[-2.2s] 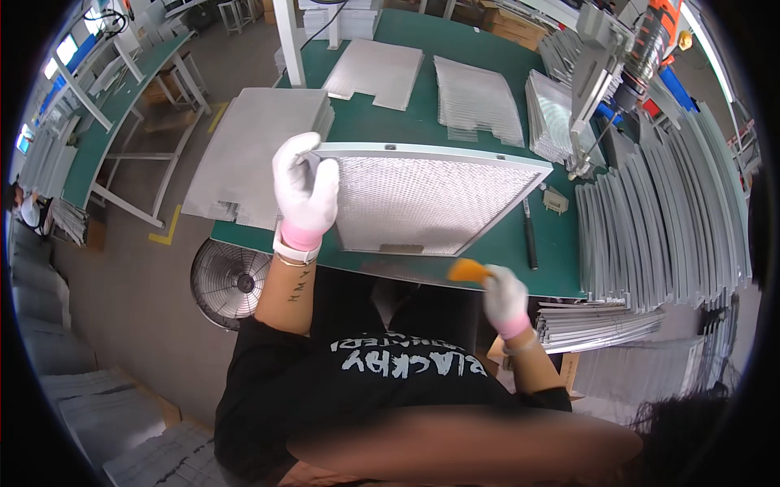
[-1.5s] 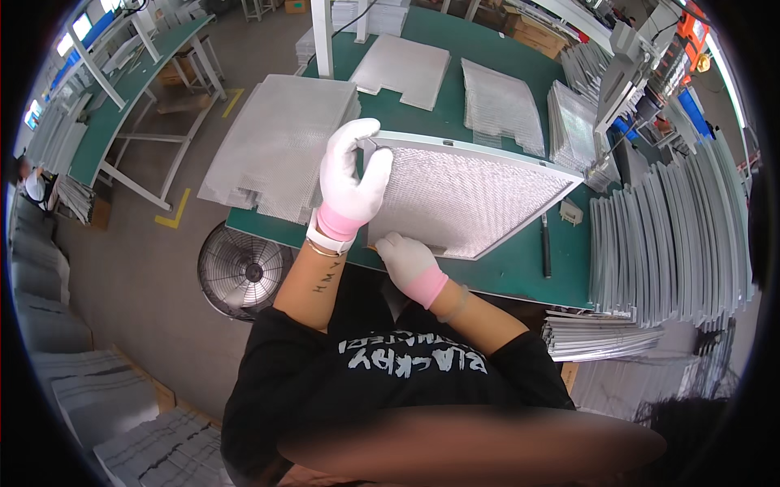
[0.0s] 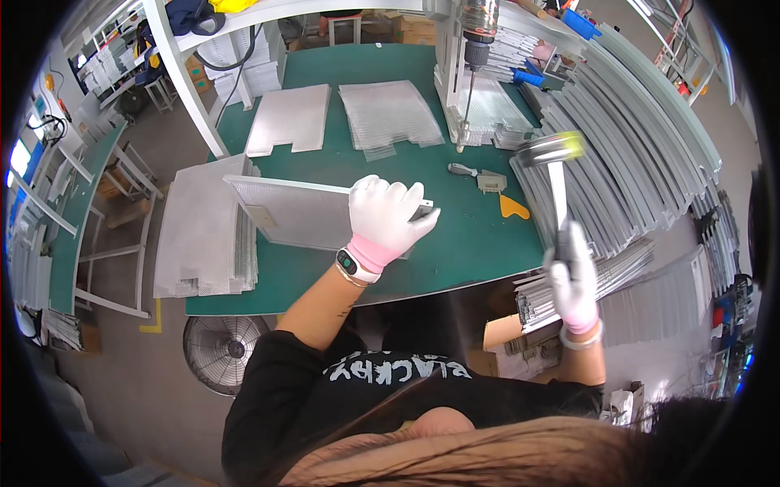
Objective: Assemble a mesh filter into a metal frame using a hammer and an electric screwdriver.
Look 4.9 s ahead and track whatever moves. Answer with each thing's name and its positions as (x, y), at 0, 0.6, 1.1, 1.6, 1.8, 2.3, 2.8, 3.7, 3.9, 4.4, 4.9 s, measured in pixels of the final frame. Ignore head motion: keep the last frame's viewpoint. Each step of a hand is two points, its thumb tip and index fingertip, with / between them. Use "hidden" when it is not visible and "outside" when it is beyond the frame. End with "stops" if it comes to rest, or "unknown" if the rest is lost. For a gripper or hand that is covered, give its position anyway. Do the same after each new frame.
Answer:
metal-framed mesh filter: (317, 215) (324, 214) (321, 213) (318, 212) (316, 216) (317, 209) (318, 209) (317, 211) (316, 210) (317, 209) (274, 193)
hammer with yellow-green tip: (559, 201) (565, 196) (477, 221) (470, 229) (452, 238) stops
orange electric screwdriver with grey feeder: (479, 27) (479, 27) (479, 27) (479, 27) (479, 27) (487, 32) (522, 64) (473, 70) (464, 70) (432, 96) (390, 102)
left hand: (431, 214)/(420, 194) (428, 207)/(416, 204) (429, 206)/(418, 195) (432, 208)/(418, 198) (431, 211)/(413, 208) (434, 199)/(414, 203) (438, 199)/(416, 198) (430, 200)/(423, 194) (428, 202)/(422, 196) (433, 205)/(431, 196) (419, 201)/(412, 202)
right hand: (551, 263)/(569, 220) (541, 259)/(548, 220) (520, 271)/(516, 232) (492, 264)/(488, 232) (491, 181)/(504, 143) outside (567, 30)/(534, 7) (512, 29)/(490, 3) (505, 24)/(485, 6) (467, 64)/(437, 33) (410, 114)/(333, 86)

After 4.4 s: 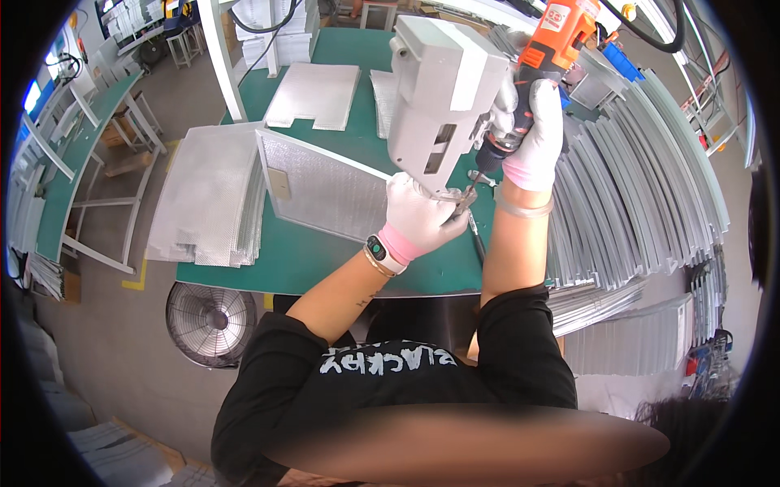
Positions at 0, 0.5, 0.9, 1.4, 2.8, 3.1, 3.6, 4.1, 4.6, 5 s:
metal-framed mesh filter: (339, 192) (294, 168) (344, 196) (334, 207) (419, 343) (421, 340) (438, 340) (444, 339) (447, 341) (440, 337)
orange electric screwdriver with grey feeder: (522, 103) (488, 97) (536, 112) (554, 79) (517, 220) (540, 218) (538, 224) (555, 218) (527, 254) (520, 247)
left hand: (461, 208)/(461, 199) (445, 202)/(438, 202) (458, 214)/(449, 203) (449, 238)/(439, 234) (401, 322)/(393, 310) (399, 320)/(399, 304) (422, 321)/(418, 308) (433, 318)/(430, 306) (439, 321)/(439, 303) (428, 315)/(434, 295)
right hand: (546, 79)/(512, 38) (499, 117)/(405, 64) (557, 88)/(461, 55) (580, 56)/(540, 22) (542, 180)/(491, 121) (561, 186)/(523, 116) (548, 189)/(501, 166) (566, 197)/(523, 143) (537, 253)/(492, 192) (546, 228)/(487, 168)

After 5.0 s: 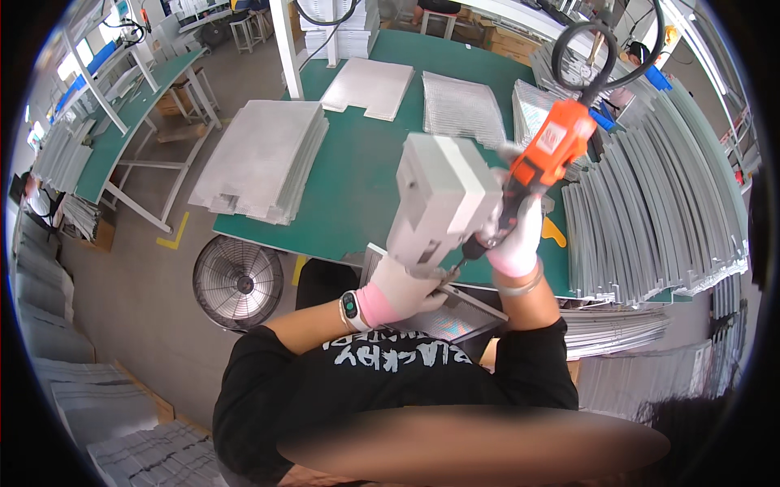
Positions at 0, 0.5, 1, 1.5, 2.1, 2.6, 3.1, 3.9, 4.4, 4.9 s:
metal-framed mesh filter: (448, 317) (376, 215) (395, 220) (622, 216) hidden hidden hidden hidden hidden hidden
orange electric screwdriver with grey feeder: (514, 197) (603, 44) (611, 41) stops
notched mesh sheet: (256, 155) (256, 155) (256, 155) (256, 155) (255, 142) (387, 210) stops
notched mesh sheet: (369, 86) (369, 86) (369, 86) (369, 86) (369, 86) (369, 86) (369, 86) (354, 80) (375, 89) (383, 67)
left hand: (441, 293)/(450, 274) (384, 143)/(366, 141) (427, 168)/(408, 162) (287, 217)/(277, 180) (238, 185)/(238, 160) (419, 277)/(426, 251) (179, 327)/(187, 335) (367, 241)/(365, 213) (370, 266)/(372, 243) (360, 263)/(366, 240)
right hand: (544, 191)/(500, 144) (581, 40)/(624, 29) (493, 150)/(501, 87) (696, 319)/(721, 300) unknown

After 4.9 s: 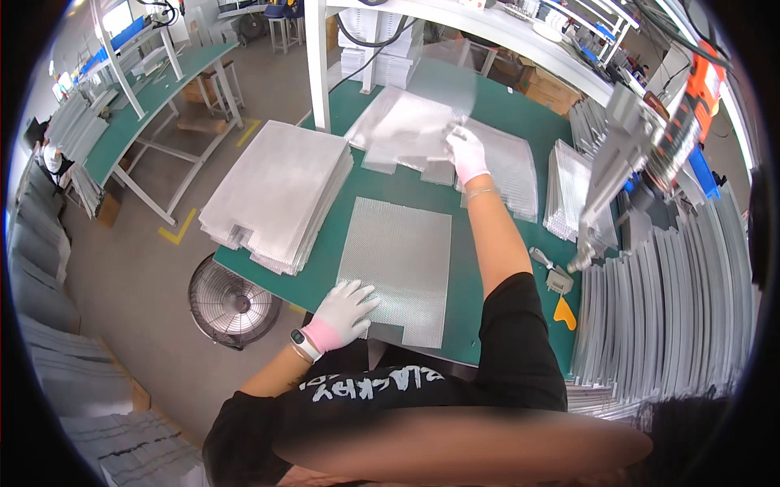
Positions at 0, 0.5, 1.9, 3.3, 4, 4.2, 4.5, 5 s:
notched mesh sheet: (427, 110) (434, 134) (392, 276) stops
notched mesh sheet: (506, 168) (506, 168) (506, 168) (506, 168) (524, 136) (430, 159) (340, 241) (287, 247)
left hand: (367, 322)/(377, 300) (371, 314)/(372, 293) (344, 309)/(334, 276) (346, 309)/(353, 281) (347, 306)/(353, 277) (367, 320)/(363, 269) (328, 299)/(328, 274) (291, 329)/(295, 314)
right hand: (450, 135)/(448, 124) (484, 224)/(483, 211) (430, 326)/(436, 310) (460, 176)/(473, 165) (522, 175)/(549, 167) (448, 264)/(487, 233) (419, 330)/(450, 296) (427, 310)/(453, 275)

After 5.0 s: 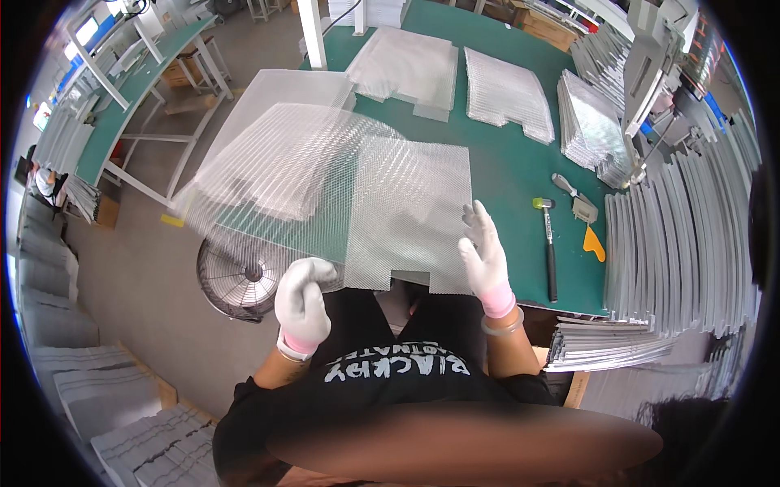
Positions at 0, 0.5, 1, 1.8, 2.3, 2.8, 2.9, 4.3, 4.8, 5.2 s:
notched mesh sheet: (292, 189) (390, 178) (414, 211) stops
notched mesh sheet: (408, 71) (408, 71) (408, 71) (408, 71) (408, 71) (404, 58) (401, 56) (400, 60) (409, 46) (423, 45)
left hand: (307, 281)/(310, 260) (348, 267)/(298, 222) (369, 258)/(356, 217) (371, 256)/(361, 218) (371, 257)/(367, 220) unknown
right hand: (457, 243)/(479, 201) (468, 258)/(510, 210) (471, 271)/(471, 258) (463, 271)/(463, 258) (449, 132)/(459, 122) (451, 72)/(447, 73) (440, 73)/(437, 73) (438, 71)/(442, 59) (446, 56)/(441, 49) (454, 56)/(450, 46)

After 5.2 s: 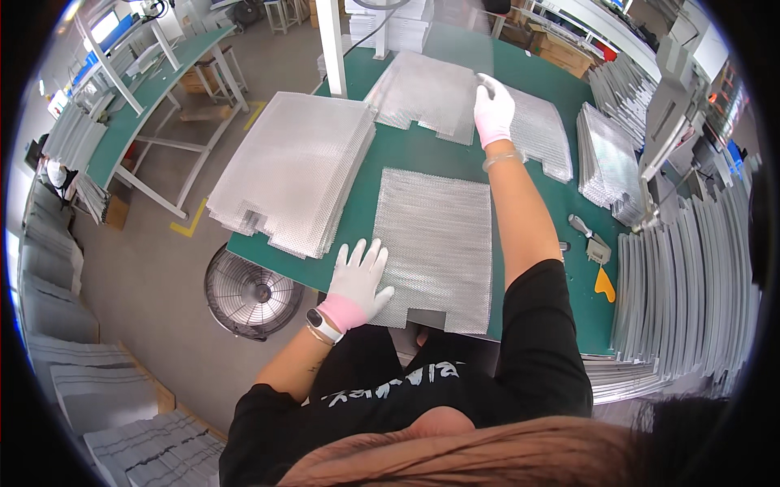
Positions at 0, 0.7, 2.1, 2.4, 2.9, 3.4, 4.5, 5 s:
notched mesh sheet: (448, 79) (451, 226) (433, 248) (433, 249) (435, 248) (446, 247) stops
notched mesh sheet: (540, 131) (540, 131) (540, 131) (540, 131) (540, 131) (540, 131) (459, 235) (450, 231)
left hand: (389, 289)/(382, 249) (361, 269)/(369, 236) (378, 293)/(378, 259) (380, 293)/(379, 260) (388, 294)/(378, 259) (387, 291)/(379, 250) (435, 317)/(432, 279) (406, 293)/(372, 240)
right hand: (478, 89)/(474, 79) (514, 272)/(513, 256) (470, 303)/(481, 282) (470, 305)/(480, 285) (470, 307)/(481, 286) (552, 228)/(557, 217) (442, 351)/(493, 307) (491, 305)/(536, 265)

